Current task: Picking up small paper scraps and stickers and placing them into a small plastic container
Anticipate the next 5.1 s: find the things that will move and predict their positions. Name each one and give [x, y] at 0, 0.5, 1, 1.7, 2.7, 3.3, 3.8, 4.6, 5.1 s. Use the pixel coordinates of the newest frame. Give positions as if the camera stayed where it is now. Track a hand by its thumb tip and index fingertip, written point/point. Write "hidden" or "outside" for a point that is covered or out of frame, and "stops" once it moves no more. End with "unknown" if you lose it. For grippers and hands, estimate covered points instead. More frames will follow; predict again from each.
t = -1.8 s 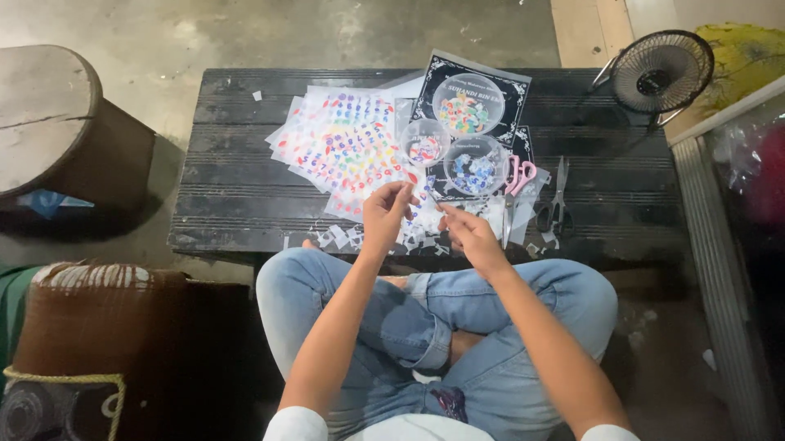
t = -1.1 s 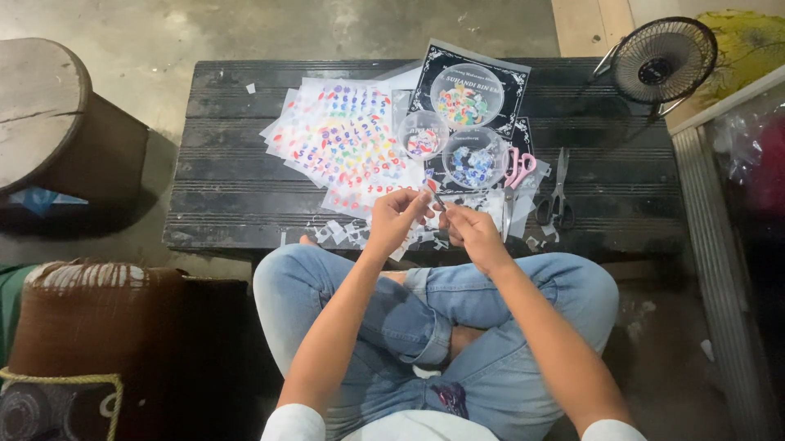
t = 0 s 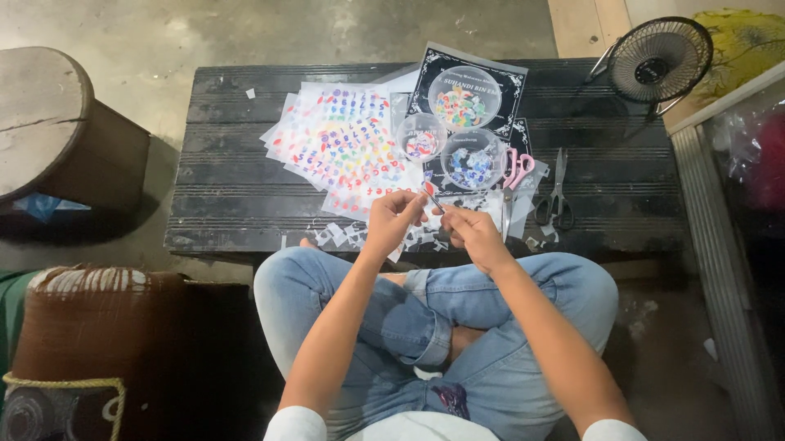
small metal snips: [437, 203] [437, 205] [438, 204] [438, 205] [468, 189] [466, 189] [467, 191] [438, 196] [437, 197]
small red sticker: [429, 189] [428, 189] [431, 190] hidden hidden hidden hidden [415, 179] [419, 184]
left hand: [424, 198]/[426, 203] [423, 198]/[425, 201] [426, 200]/[428, 203] [432, 206]/[432, 209] [379, 182]/[366, 184] [397, 222]/[399, 223] [397, 224]/[399, 225] [416, 184]/[415, 183] [415, 186]/[417, 187]
right hand: [447, 214]/[436, 203] [445, 210]/[434, 219] [445, 211]/[441, 226] [448, 213]/[438, 208] [473, 197]/[459, 196] [469, 198]/[457, 195] [469, 199]/[458, 196] [449, 209]/[438, 206] [449, 211]/[438, 199]

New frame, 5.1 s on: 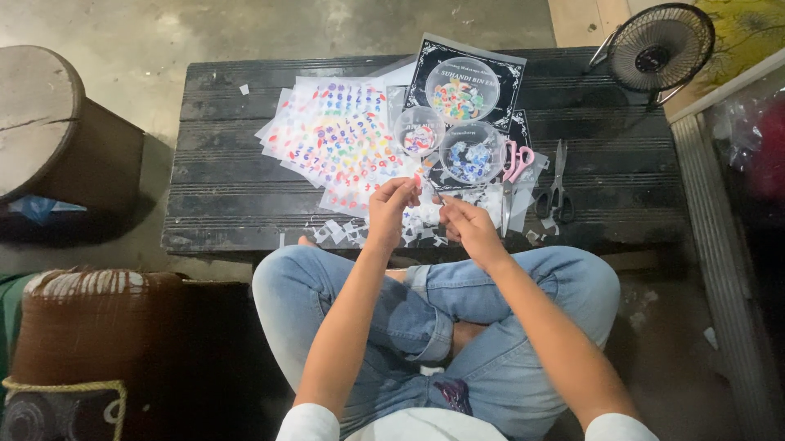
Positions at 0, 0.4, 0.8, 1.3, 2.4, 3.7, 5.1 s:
small metal snips: [435, 192] [460, 195] [466, 194] [465, 192] [442, 198] stops
small red sticker: [417, 180] [442, 195] [449, 203] [447, 205] [429, 189] stops
left hand: [413, 181]/[415, 183] [438, 198]/[438, 196] [449, 208]/[447, 207] [450, 209]/[449, 205] [431, 191]/[430, 191] stops
right hand: [448, 207]/[437, 194] [450, 203]/[445, 199] [455, 200]/[453, 203] [455, 199]/[454, 202] [450, 201]/[436, 206] [451, 199]/[441, 212] [449, 199]/[444, 220]

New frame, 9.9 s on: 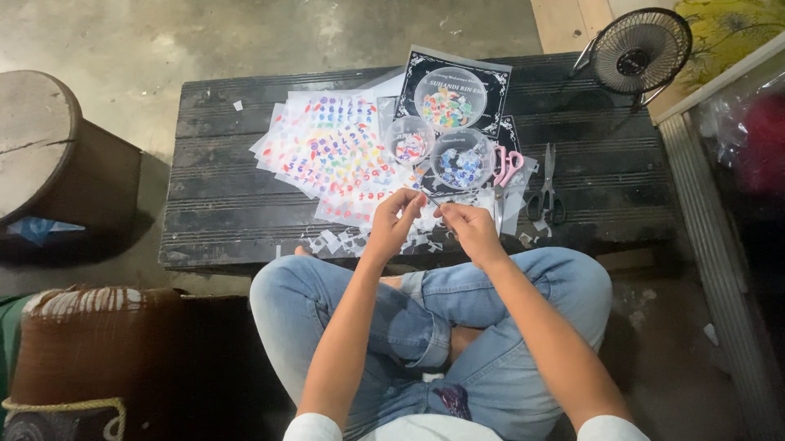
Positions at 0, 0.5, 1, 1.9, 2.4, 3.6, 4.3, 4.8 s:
small metal snips: [433, 201] [444, 197] [449, 201] [452, 197] [449, 199] [433, 206] stops
small red sticker: [423, 197] [427, 201] [437, 204] [443, 213] [439, 211] [419, 199] stops
left hand: [423, 197]/[425, 206] [426, 202]/[427, 203] [439, 209]/[437, 204] [441, 219]/[439, 217] [438, 214]/[437, 213] [419, 199]/[418, 204] stops

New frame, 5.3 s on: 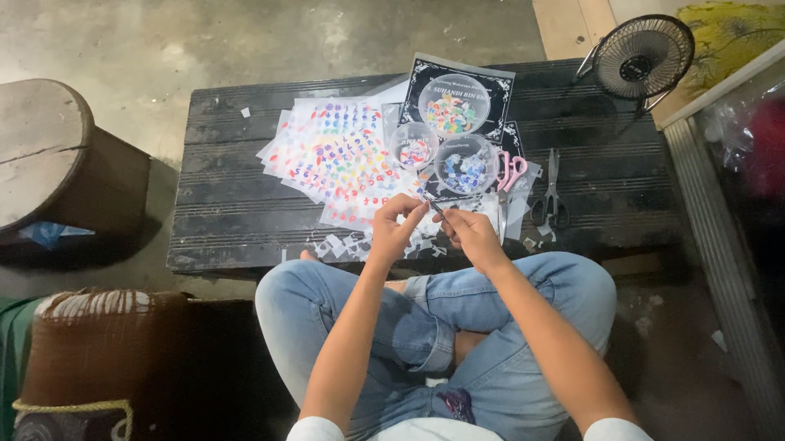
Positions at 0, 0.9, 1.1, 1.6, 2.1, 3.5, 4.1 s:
right hand: [444, 203]/[444, 231] [450, 207]/[442, 224] [456, 202]/[449, 222] [444, 205]/[444, 230] [437, 219]/[436, 216] [441, 215]/[431, 218] [442, 215]/[435, 226]

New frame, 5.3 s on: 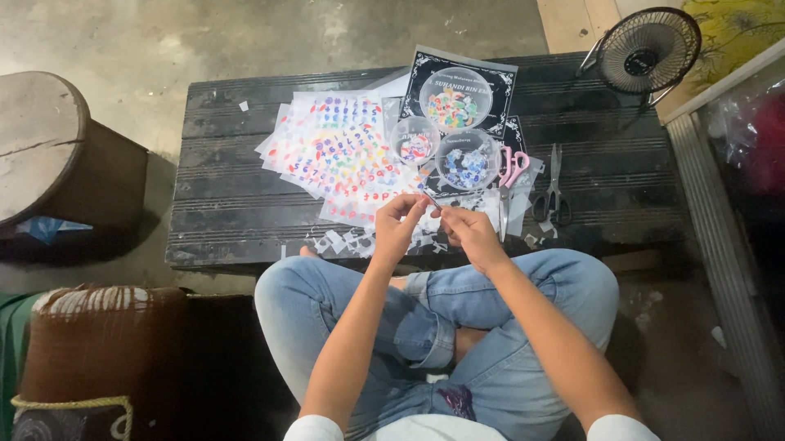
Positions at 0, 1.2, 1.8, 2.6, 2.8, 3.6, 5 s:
small metal snips: [437, 205] [437, 198] [439, 206] [439, 197] [447, 196] [457, 198] [442, 132]
small red sticker: [426, 198] [426, 200] [429, 199] [428, 200] [433, 201] [447, 202] [429, 146]
left hand: [428, 201]/[428, 203] [426, 201]/[425, 204] [430, 201]/[428, 201] [429, 201]/[427, 201] [433, 202]/[432, 201] [447, 206]/[446, 201] [434, 253]/[428, 252]
right hand: [441, 206]/[442, 227] [447, 202]/[449, 227] [442, 206]/[446, 229] [446, 201]/[450, 228] [453, 200]/[455, 225] [449, 203]/[447, 208] [430, 146]/[436, 151]

